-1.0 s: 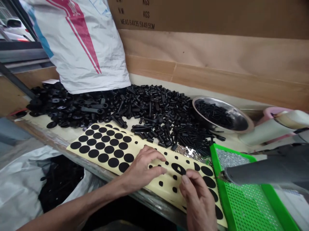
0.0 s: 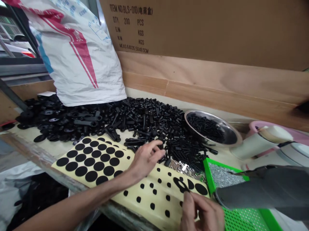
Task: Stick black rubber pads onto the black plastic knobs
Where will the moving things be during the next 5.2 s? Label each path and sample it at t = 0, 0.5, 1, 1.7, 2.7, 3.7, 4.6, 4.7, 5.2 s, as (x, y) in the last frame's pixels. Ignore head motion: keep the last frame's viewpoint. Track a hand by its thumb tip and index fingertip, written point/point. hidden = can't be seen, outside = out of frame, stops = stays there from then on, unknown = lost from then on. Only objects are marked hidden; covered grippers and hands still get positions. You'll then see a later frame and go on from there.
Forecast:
black round rubber pad: (181, 184) (188, 157) (168, 165) (138, 178) (142, 175) stops
black plastic lever knob: hidden (160, 158) (137, 166) (132, 167) (135, 164) stops
left hand: (164, 153)/(164, 147) (155, 158)/(165, 151) (136, 161)/(142, 162) (132, 164)/(140, 166) (137, 163)/(143, 167) (138, 164)/(144, 165) (139, 167)/(144, 166) (140, 169)/(144, 167) (139, 171)/(142, 166)
right hand: (186, 193)/(187, 191) (174, 184)/(190, 168) (147, 177)/(160, 161) (146, 180)/(148, 188) (149, 177)/(151, 185) stops

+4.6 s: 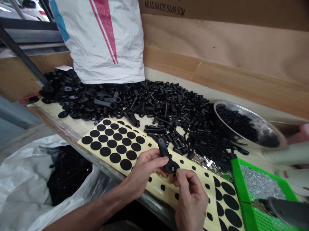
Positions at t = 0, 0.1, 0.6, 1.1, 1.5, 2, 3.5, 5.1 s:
black round rubber pad: (172, 167) (172, 168) (171, 166) (170, 168) (168, 169) (162, 171) hidden hidden
black plastic lever knob: (165, 155) (165, 154) (163, 152) (163, 161) (162, 156) (159, 158) hidden hidden
black round rubber pad: hidden hidden hidden hidden hidden hidden (138, 163) (199, 165)
left hand: (169, 158)/(173, 158) (170, 161)/(172, 158) (168, 162)/(171, 157) (168, 171)/(170, 161) (166, 163)/(171, 157) (162, 164)/(167, 155) (137, 174)/(139, 167) (165, 119)/(166, 121)
right hand: (179, 169)/(178, 177) (179, 169)/(178, 177) (177, 168)/(176, 176) (178, 169)/(176, 171) (188, 168)/(175, 163) (164, 176)/(165, 169) (144, 168)/(142, 170) (203, 175)/(209, 173)

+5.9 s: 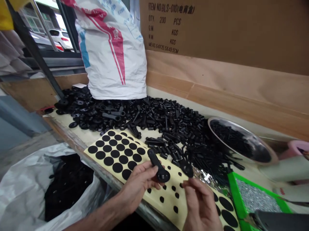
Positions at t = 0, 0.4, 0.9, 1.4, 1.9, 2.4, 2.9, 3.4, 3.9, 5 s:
black round rubber pad: (187, 169) (170, 179) (169, 179) (168, 179) (168, 178) (168, 178) (169, 181) hidden hidden hidden
black plastic lever knob: (157, 166) (160, 167) (162, 167) (162, 166) (162, 166) (162, 165) (161, 168) (111, 166) hidden hidden
black round rubber pad: (139, 183) (139, 183) (139, 183) (139, 183) (139, 183) (139, 183) (139, 183) (139, 183) (136, 182) (146, 181)
left hand: (160, 167)/(164, 167) (163, 167)/(167, 166) (165, 167)/(169, 167) (165, 167)/(169, 166) (166, 167)/(169, 166) (168, 177)/(169, 168) (167, 178)/(168, 168) (114, 168)/(116, 162) (133, 195)/(140, 184) (141, 180)/(140, 186)
right hand: (185, 186)/(191, 181) (179, 181)/(177, 192) (177, 182)/(175, 190) (177, 182)/(175, 190) (176, 182)/(175, 189) (176, 181)/(175, 188) (182, 179)/(185, 177) (164, 183)/(159, 181) (144, 186)/(143, 184) (155, 187)/(155, 179)

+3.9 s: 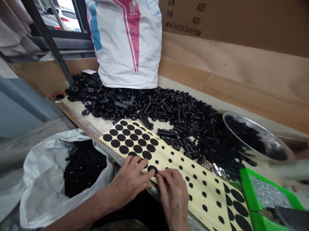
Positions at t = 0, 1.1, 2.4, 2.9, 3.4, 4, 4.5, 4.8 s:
black round rubber pad: (153, 170) (166, 171) hidden hidden (190, 171) (187, 170) stops
black plastic lever knob: hidden hidden hidden (193, 165) (179, 158) stops
left hand: (151, 181)/(157, 172) (161, 169)/(160, 174) (190, 131)/(192, 134) (193, 163)/(193, 159) (181, 157)/(182, 161) (182, 158)/(184, 162) (183, 158)/(186, 160) (181, 158)/(183, 161)
right hand: (161, 174)/(159, 172) (176, 176)/(173, 168) unknown

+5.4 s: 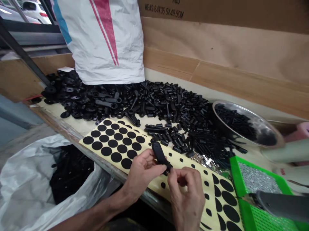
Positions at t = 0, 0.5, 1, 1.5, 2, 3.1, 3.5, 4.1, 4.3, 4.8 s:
black plastic lever knob: (160, 156) (155, 157) (61, 153) hidden hidden hidden hidden hidden hidden hidden
black round rubber pad: (140, 139) (140, 139) (140, 139) (140, 139) (138, 140) (150, 152) (153, 162) (165, 181) (171, 173) (174, 169)
left hand: (166, 166)/(165, 157) (161, 165)/(162, 153) (75, 158)/(72, 149) (132, 146)/(140, 144) (132, 145)/(138, 144) (146, 153)/(151, 153) (150, 155)/(151, 154) (157, 159)/(157, 166) (161, 161)/(163, 151) (167, 170)/(168, 174)
right hand: (173, 170)/(174, 177) (181, 169)/(178, 162) (149, 165)/(148, 158) (140, 143)/(140, 143) (139, 142)/(138, 143) (153, 159)/(152, 159) (155, 170)/(151, 168) (172, 192)/(169, 192) (179, 184)/(177, 183) (185, 177)/(181, 167)

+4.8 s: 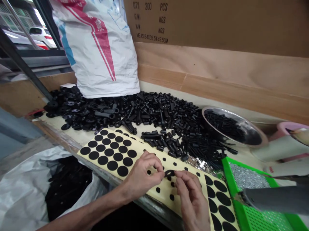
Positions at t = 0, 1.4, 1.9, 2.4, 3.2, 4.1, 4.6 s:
black round rubber pad: (169, 173) hidden (187, 163) (169, 163) stops
black plastic lever knob: hidden hidden (164, 133) (162, 149) (165, 150) stops
left hand: (162, 172)/(162, 176) (168, 123)/(165, 120) (170, 130)/(171, 135) (167, 146)/(168, 153) (171, 147)/(171, 155) stops

